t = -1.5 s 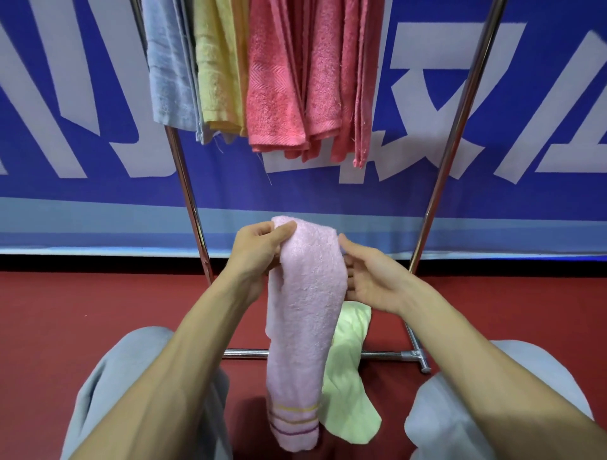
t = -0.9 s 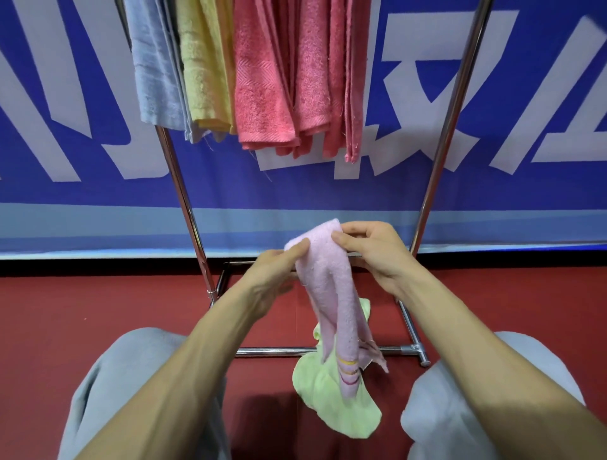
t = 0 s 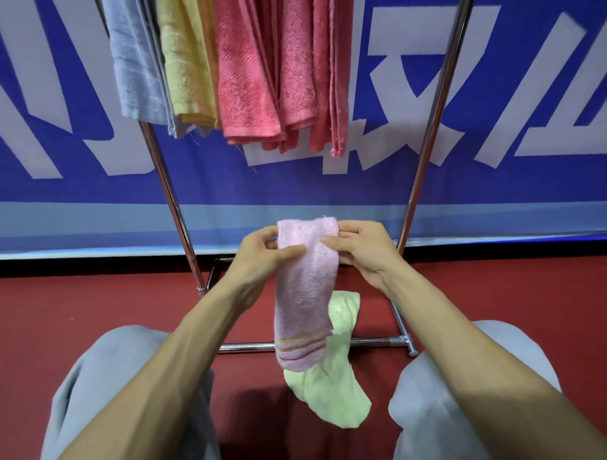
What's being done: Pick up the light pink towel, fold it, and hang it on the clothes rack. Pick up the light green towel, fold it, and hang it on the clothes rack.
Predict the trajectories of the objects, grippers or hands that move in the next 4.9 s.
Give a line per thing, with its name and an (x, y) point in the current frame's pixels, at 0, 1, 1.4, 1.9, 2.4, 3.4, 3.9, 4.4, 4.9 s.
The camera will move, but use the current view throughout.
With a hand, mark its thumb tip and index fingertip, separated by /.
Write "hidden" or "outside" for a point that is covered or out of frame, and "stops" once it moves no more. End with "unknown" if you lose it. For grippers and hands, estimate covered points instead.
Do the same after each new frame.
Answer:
light pink striped towel: (304, 289) (318, 219) (377, 112) outside outside (355, 79) stops
left hand: (303, 249)/(302, 234) (347, 81)/(361, 56) outside outside outside outside (340, 193)/(347, 196) (329, 327)/(332, 331) (299, 372)/(299, 368)
right hand: (322, 242)/(319, 232) (372, 96)/(356, 103) outside outside outside outside (393, 195)/(389, 193) (370, 336)/(369, 342) (319, 376)/(321, 369)

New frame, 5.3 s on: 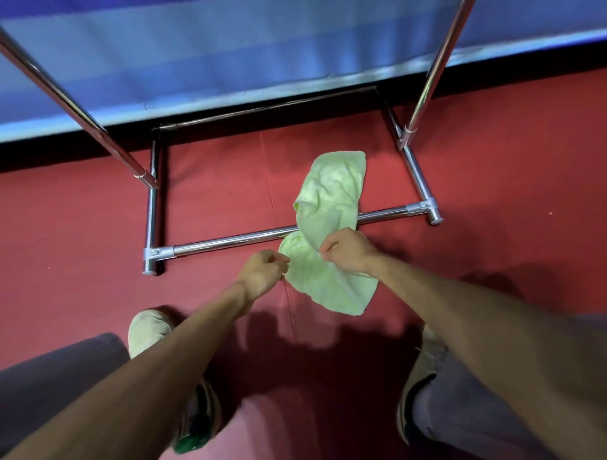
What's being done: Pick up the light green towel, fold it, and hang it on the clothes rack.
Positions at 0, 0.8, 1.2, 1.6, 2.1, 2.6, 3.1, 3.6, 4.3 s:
left hand: (283, 268)/(289, 264) (286, 79)/(279, 118) outside outside (326, 64)/(324, 35) outside outside (378, 109)/(383, 103) (207, 39)/(231, 18)
right hand: (325, 256)/(320, 259) (279, 32)/(275, 30) (329, 93)/(330, 71) (355, 144)/(359, 133) (299, 5)/(286, 14) (378, 109)/(381, 105) (387, 48)/(394, 75) (410, 36)/(361, 53) outside

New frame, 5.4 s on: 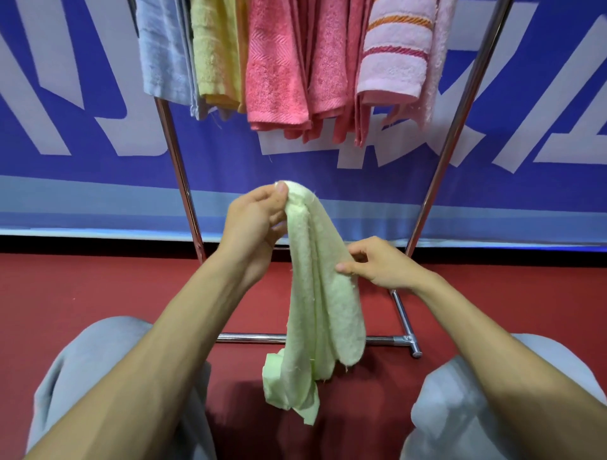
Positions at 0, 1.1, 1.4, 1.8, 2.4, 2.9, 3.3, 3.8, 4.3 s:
light green towel: (316, 294) (296, 307) (310, 316) (326, 317) (327, 317) (320, 315) (305, 303) (306, 295) (330, 248)
left hand: (289, 187)/(301, 196) (275, 207)/(277, 207) (293, 213)/(298, 215) (328, 226)/(337, 235) (333, 226)/(336, 231) (329, 213)/(330, 230) (302, 203)/(299, 218) (299, 202)/(287, 209) (280, 96)/(279, 108)
right hand: (332, 266)/(339, 272) (348, 267)/(334, 251) (332, 254)/(343, 249) (337, 236)/(341, 238) (336, 229)/(344, 237) (327, 251)/(332, 263) (337, 258)/(349, 264) (369, 212)/(371, 211) (406, 96)/(403, 96)

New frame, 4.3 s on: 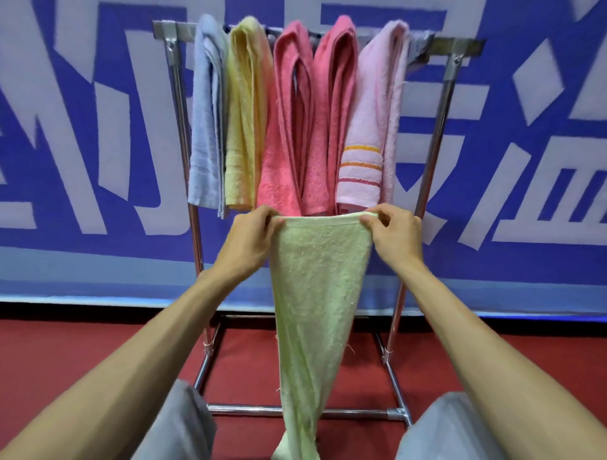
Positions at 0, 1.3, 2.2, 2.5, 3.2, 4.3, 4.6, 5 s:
light green towel: (315, 318) (327, 248) (311, 370) (310, 382) (317, 383) (330, 378) (322, 375) (328, 361)
left hand: (281, 215)/(280, 220) (273, 81)/(272, 98) (285, 281)/(292, 294) (299, 293)/(300, 300) (319, 307)/(324, 296) (324, 308)/(325, 307) (323, 297)/(324, 298) (323, 278)/(325, 274)
right hand: (363, 213)/(362, 212) (379, 95)/(385, 95) (339, 292)/(329, 288) (323, 297)/(317, 299) (329, 298)/(320, 297) (349, 295)/(339, 300) (343, 304)/(339, 304) (345, 276)/(346, 271)

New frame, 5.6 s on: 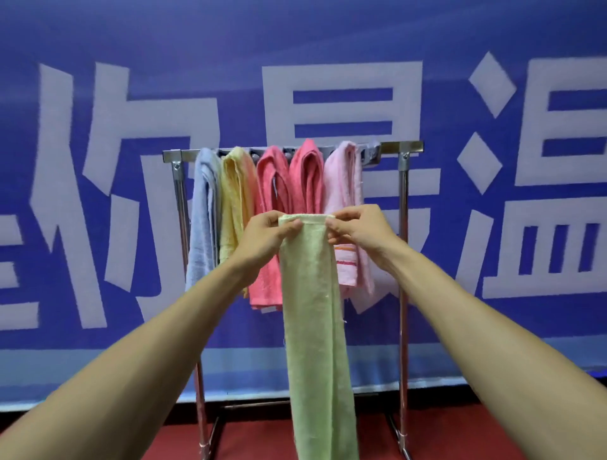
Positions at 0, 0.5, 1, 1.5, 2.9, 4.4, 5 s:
light green towel: (316, 341) (313, 322) (317, 331) (306, 366) (321, 446) (326, 447) (291, 454)
left hand: (301, 222)/(298, 226) (291, 194)/(291, 199) (304, 190)/(308, 193) (288, 242)/(281, 247) (302, 369)/(307, 375) (315, 385)/(321, 389) (283, 373)/(285, 376)
right hand: (327, 223)/(325, 225) (322, 190)/(323, 185) (333, 193)/(327, 202) (313, 297)/(310, 297) (336, 360)/(321, 379) (348, 368)/(343, 373) (326, 374)/(298, 393)

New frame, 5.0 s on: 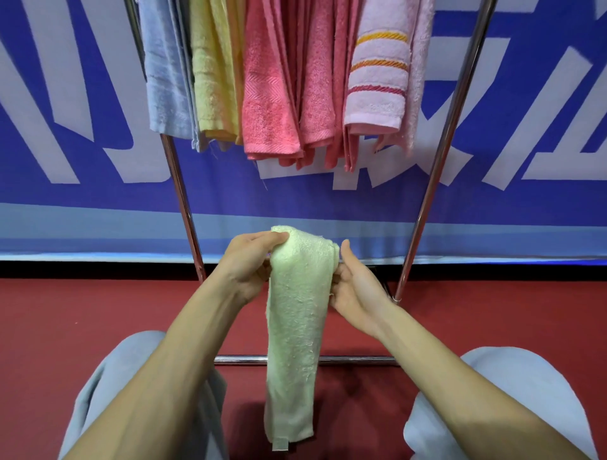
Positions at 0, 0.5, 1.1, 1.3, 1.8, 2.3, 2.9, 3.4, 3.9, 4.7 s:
light green towel: (297, 318) (302, 311) (345, 307) (349, 309) (331, 296) (354, 225) (452, 121) (499, 41) outside (459, 34)
left hand: (289, 237)/(292, 241) (279, 237)/(277, 248) (334, 265)/(337, 273) (333, 272)/(336, 273) (340, 222)/(345, 232) (406, 96)/(371, 123) outside/(477, 29) outside outside outside
right hand: (343, 242)/(306, 260) (316, 275)/(312, 276) (352, 243)/(344, 245) (368, 236)/(361, 237) (393, 247)/(392, 238) (389, 117)/(373, 133) outside outside outside outside

